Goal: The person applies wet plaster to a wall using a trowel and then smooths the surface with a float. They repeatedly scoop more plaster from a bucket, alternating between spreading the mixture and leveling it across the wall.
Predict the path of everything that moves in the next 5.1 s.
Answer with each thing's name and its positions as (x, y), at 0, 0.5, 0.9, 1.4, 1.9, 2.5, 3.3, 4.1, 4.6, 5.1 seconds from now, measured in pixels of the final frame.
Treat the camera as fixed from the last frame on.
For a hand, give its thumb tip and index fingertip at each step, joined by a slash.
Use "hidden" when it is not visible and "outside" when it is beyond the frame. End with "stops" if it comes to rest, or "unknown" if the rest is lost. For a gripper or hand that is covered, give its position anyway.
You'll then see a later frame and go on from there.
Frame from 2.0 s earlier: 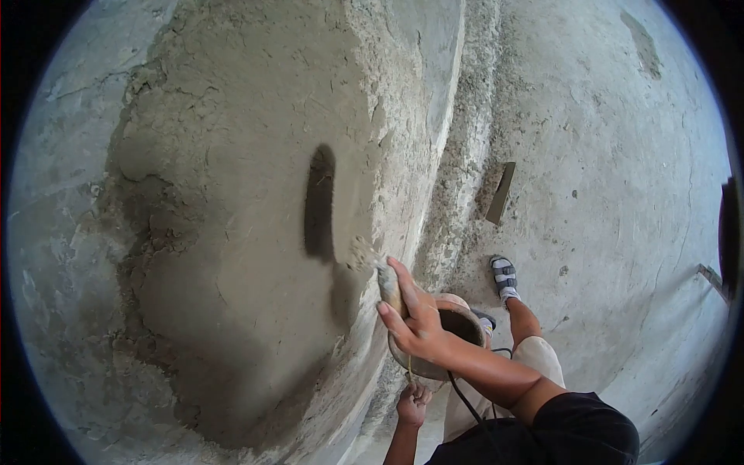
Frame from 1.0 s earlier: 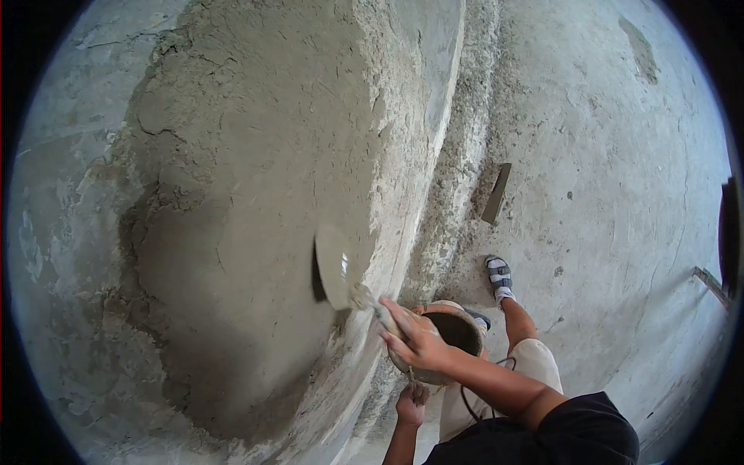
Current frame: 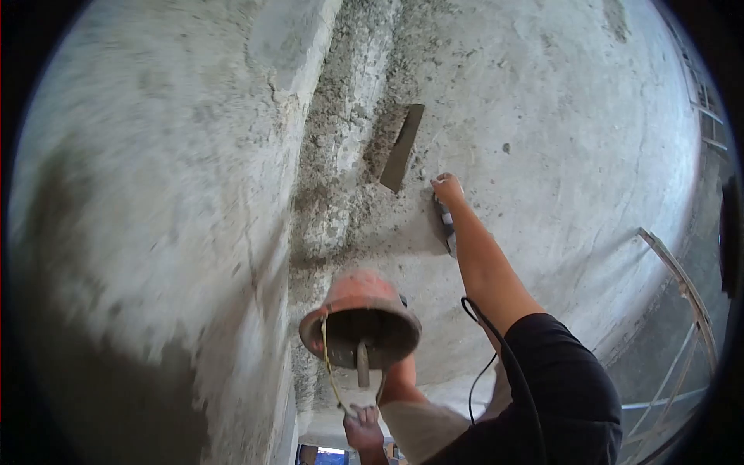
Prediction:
orange plaster bucket: (360, 323) (366, 351) (343, 437) (342, 448) (352, 441) (329, 442) (347, 434) (336, 435) (346, 430) (349, 426)
pointed trowel: (363, 352) (363, 374) (337, 458) outside (349, 457) (332, 461) (341, 452) (337, 454) (347, 449) (345, 446)
rectangular plastering float: (402, 146) (417, 180) (539, 256) hidden hidden hidden hidden hidden outside hidden
left hand: (339, 417)/(353, 413) (350, 421)/(364, 425) outside outside outside outside (349, 464)/outside stops
right hand: (432, 183)/(436, 180) (417, 168)/(432, 158) (525, 227)/(538, 222) outside unknown

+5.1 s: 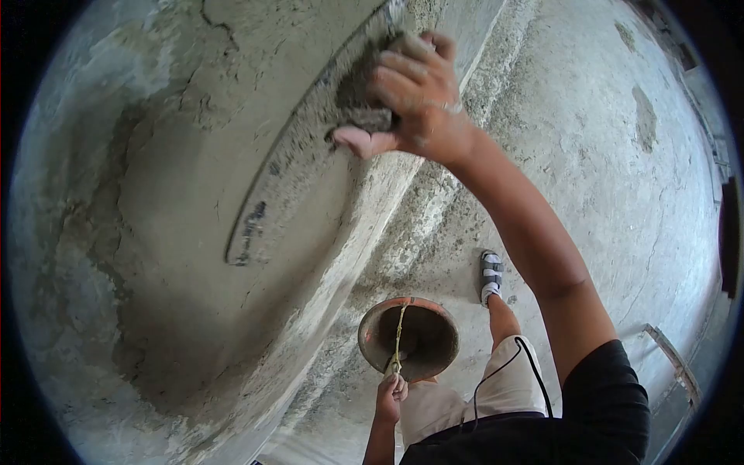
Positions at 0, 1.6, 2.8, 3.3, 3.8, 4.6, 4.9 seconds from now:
orange plaster bucket: (408, 338) (436, 303) outside (637, 458) hidden (654, 442) (654, 439)
pointed trowel: (396, 359) (428, 319) outside outside (633, 462) stops
rectangular plastering float: (312, 128) (466, 248) hidden (521, 285) stops
left hand: (393, 374)/(397, 388) (431, 347)/(431, 349) (619, 464)/outside unknown
right hand: (343, 141)/(388, 97) (466, 263)/(466, 260) (598, 383)/(595, 384) (649, 354)/(648, 351) (649, 378)/(652, 370) (621, 382)/(623, 374) (624, 373)/(625, 363)

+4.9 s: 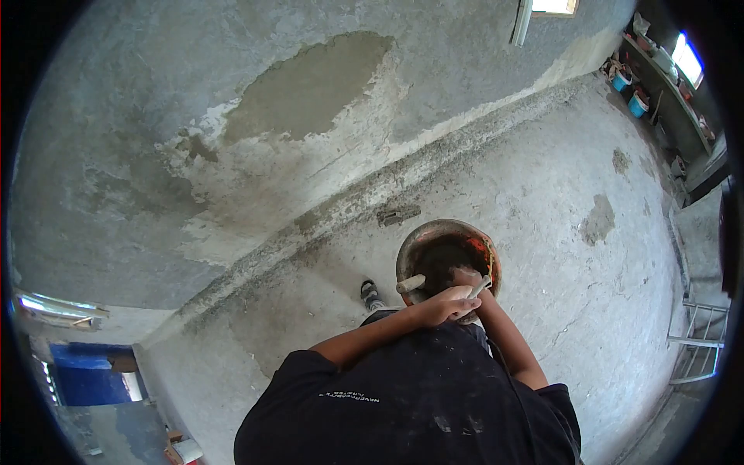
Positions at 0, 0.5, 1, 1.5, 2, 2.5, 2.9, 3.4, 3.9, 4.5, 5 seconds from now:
orange plaster bucket: (449, 267) (453, 265) (459, 266) (438, 257) (437, 252) (425, 241) (395, 218) (343, 201) (314, 193) (281, 177) (303, 164)
pointed trowel: (414, 282) (420, 275) (419, 278) (465, 277) (437, 283) (452, 273) (453, 247) (349, 224) (320, 223) (333, 199) (349, 158)
left hand: (476, 300)/(471, 307) (483, 318)/(476, 317) (488, 319)/(477, 320) (475, 294)/(472, 304) (477, 289)/(472, 300) (415, 223)/(430, 248) (358, 188)/(386, 221) (269, 164)/(307, 195) (266, 158)/(294, 192) (233, 159)/(265, 171) (260, 143)/(283, 158)
right hand: (450, 283)/(453, 275) (460, 277)/(461, 273) (414, 274)/(432, 286) (477, 287)/(477, 288) (446, 285)/(447, 280) (469, 283)/(460, 277) (483, 276)/(467, 264) (366, 233)/(371, 235) (339, 227)/(344, 233) (360, 214)/(354, 213) (363, 176)/(357, 174)

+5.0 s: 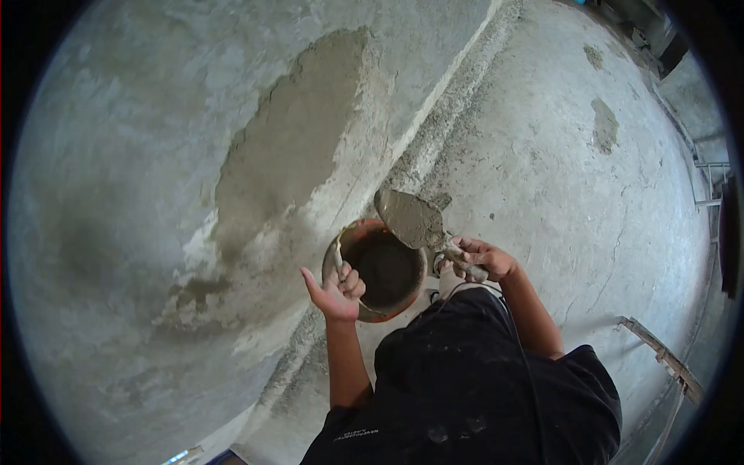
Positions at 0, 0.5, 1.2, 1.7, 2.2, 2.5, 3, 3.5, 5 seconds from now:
orange plaster bucket: (375, 270) (370, 213) (357, 217) (354, 216) (358, 218) (361, 217) (359, 215) (366, 213) (364, 162)
pointed trowel: (430, 232) (398, 116) (351, 95) (351, 91) (351, 90) (363, 89) (351, 76) (372, 93) (425, 190)
left hand: (297, 271)/(342, 274) (310, 231)/(343, 239) (306, 230)/(331, 241) (302, 230)/(327, 241) (307, 226)/(332, 239) (310, 227)/(333, 240) (311, 224)/(334, 239) (316, 222)/(340, 237) (301, 183)/(312, 206)
right hand: (468, 255)/(449, 248) (415, 138)/(414, 132) (352, 126)/(365, 113) (351, 119)/(363, 108) (355, 117)/(366, 104) (363, 115)/(376, 106) (353, 109)/(366, 94) (372, 117)/(384, 109) (476, 199)/(465, 179)

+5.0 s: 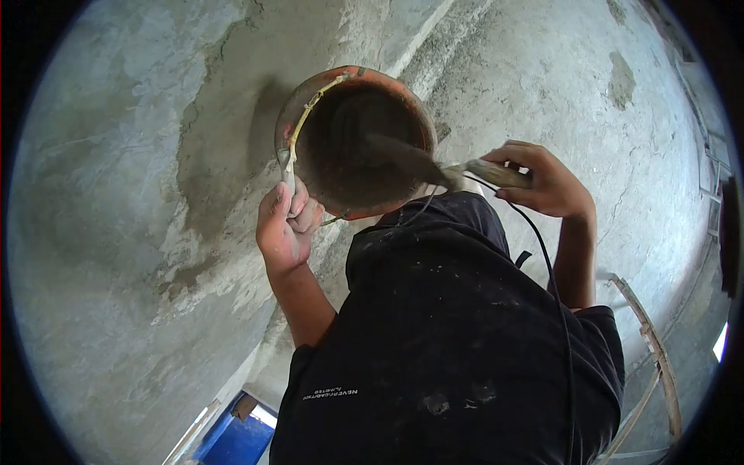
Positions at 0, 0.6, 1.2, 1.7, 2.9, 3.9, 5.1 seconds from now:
orange plaster bucket: (356, 142) (395, 147) (352, 163) (341, 143) (339, 144) (365, 161) (359, 175)
pointed trowel: (436, 171) (374, 167) (421, 156) (424, 76) (344, 17) (337, 35) (348, 23)
left hand: (272, 183)/(291, 210) (282, 150)/(299, 188) (215, 183)/(279, 180) (225, 149)/(279, 158) (281, 161)/(308, 179) (309, 170)/(331, 193) (306, 186)/(327, 209)
right hand: (500, 192)/(489, 162) (410, 168)/(411, 162) (489, 172)/(470, 162) (476, 117)/(454, 108) (346, 52)/(363, 44) (331, 68)/(352, 55) (340, 54)/(359, 48)

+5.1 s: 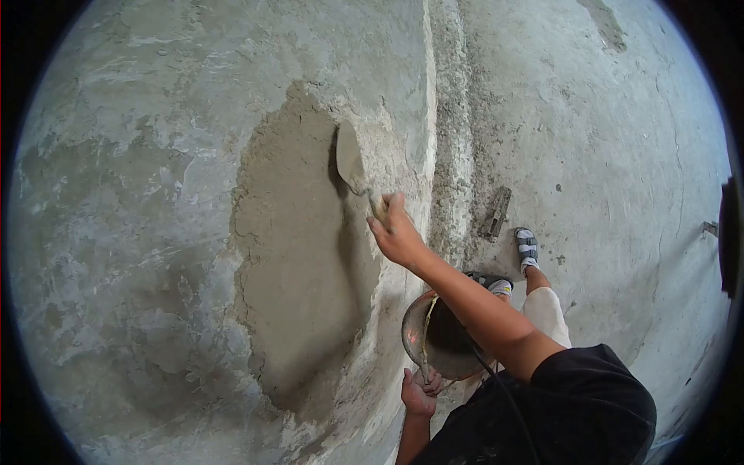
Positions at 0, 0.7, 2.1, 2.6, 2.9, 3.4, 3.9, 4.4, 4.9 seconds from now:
orange plaster bucket: (449, 335) (433, 369) (425, 438) outside outside outside stops
pointed trowel: (357, 178) (525, 218) hidden (554, 316) (518, 432) (454, 440) (469, 442) (475, 429) (465, 448)
left hand: (401, 368)/(429, 379) (385, 394)/(421, 394) (411, 435)/(448, 428) outside outside outside outside outside outside
right hand: (370, 221)/(385, 201) (536, 253)/(539, 224) (593, 248)/(601, 247) (585, 346)/(584, 329) (550, 452)/(554, 437) (475, 445)/(469, 438) (499, 447)/(491, 437) (498, 434)/(492, 422) (501, 457)/(495, 445)

